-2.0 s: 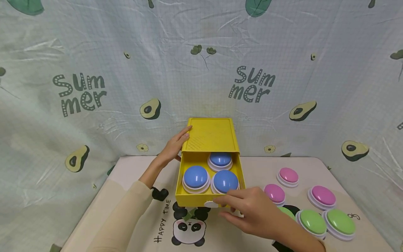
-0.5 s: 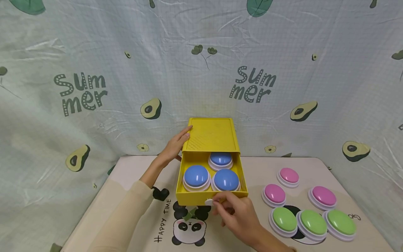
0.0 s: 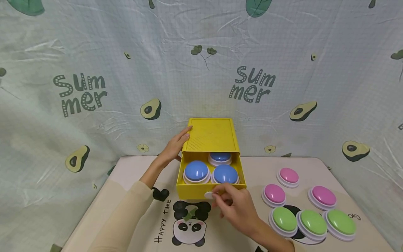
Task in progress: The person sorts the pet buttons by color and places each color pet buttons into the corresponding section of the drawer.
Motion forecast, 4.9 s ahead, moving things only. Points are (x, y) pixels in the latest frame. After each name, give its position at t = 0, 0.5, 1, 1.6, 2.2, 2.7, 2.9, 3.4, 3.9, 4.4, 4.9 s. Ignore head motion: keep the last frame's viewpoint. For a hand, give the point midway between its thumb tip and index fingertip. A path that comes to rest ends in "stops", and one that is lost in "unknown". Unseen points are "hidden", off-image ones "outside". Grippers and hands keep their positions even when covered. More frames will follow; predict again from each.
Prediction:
yellow drawer with white tab: (211, 178) (211, 173) (211, 169) (211, 166) (210, 163) stops
right hand: (209, 196) (209, 187) (209, 177) (209, 169) (208, 164) (209, 161) (209, 161) (209, 161) (207, 160) (227, 162) (265, 164)

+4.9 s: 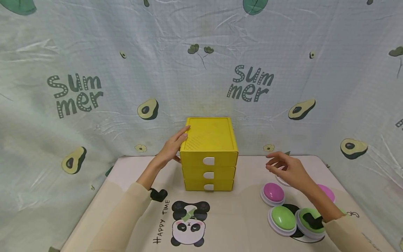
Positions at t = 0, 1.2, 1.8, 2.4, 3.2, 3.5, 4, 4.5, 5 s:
yellow drawer with white tab: (209, 174) (208, 176) (208, 180) (207, 185) (208, 192) stops
right hand: (264, 163) (211, 180) (210, 185) (210, 196) (210, 214) (210, 217) (215, 219) (244, 194) (265, 179)

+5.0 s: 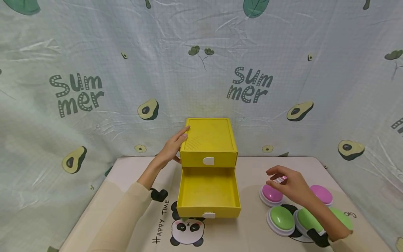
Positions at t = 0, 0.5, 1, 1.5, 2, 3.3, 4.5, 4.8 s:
pink pet button: (271, 195) (271, 195) (271, 195) (271, 195) (272, 190) (236, 182) (200, 190) (197, 192)
right hand: (264, 179) (263, 185) (263, 194) (263, 196) (264, 189) (228, 184) (192, 190) (190, 191)

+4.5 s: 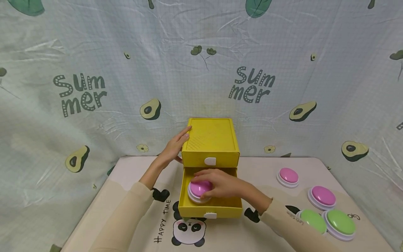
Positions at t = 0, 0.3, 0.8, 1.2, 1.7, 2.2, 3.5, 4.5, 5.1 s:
pink pet button: (288, 177) (288, 177) (288, 177) (288, 177) (288, 177) (288, 177) (287, 178) (289, 176) (287, 169)
right hand: (194, 190) (191, 191) (193, 192) (194, 192) (212, 183) (257, 164) (280, 177) (282, 174) (279, 167)

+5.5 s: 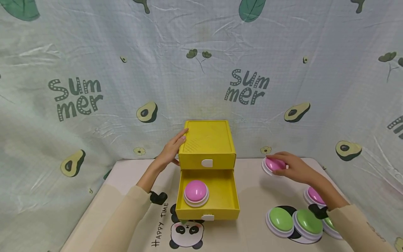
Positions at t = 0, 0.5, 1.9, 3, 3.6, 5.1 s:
pink pet button: (274, 166) (257, 169) (220, 184) stops
right hand: (267, 165) (250, 168) (214, 185) stops

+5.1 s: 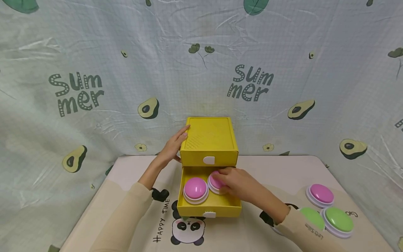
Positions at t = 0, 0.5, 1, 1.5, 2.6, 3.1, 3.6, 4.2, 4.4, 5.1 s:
pink pet button: (321, 195) (321, 195) (321, 195) (321, 195) (321, 195) (320, 194) (320, 195) (318, 190) (314, 187) (284, 177)
right hand: (213, 184) (216, 183) (216, 181) (222, 180) (303, 180) (310, 191) (310, 193) (309, 189) (304, 185) (275, 176)

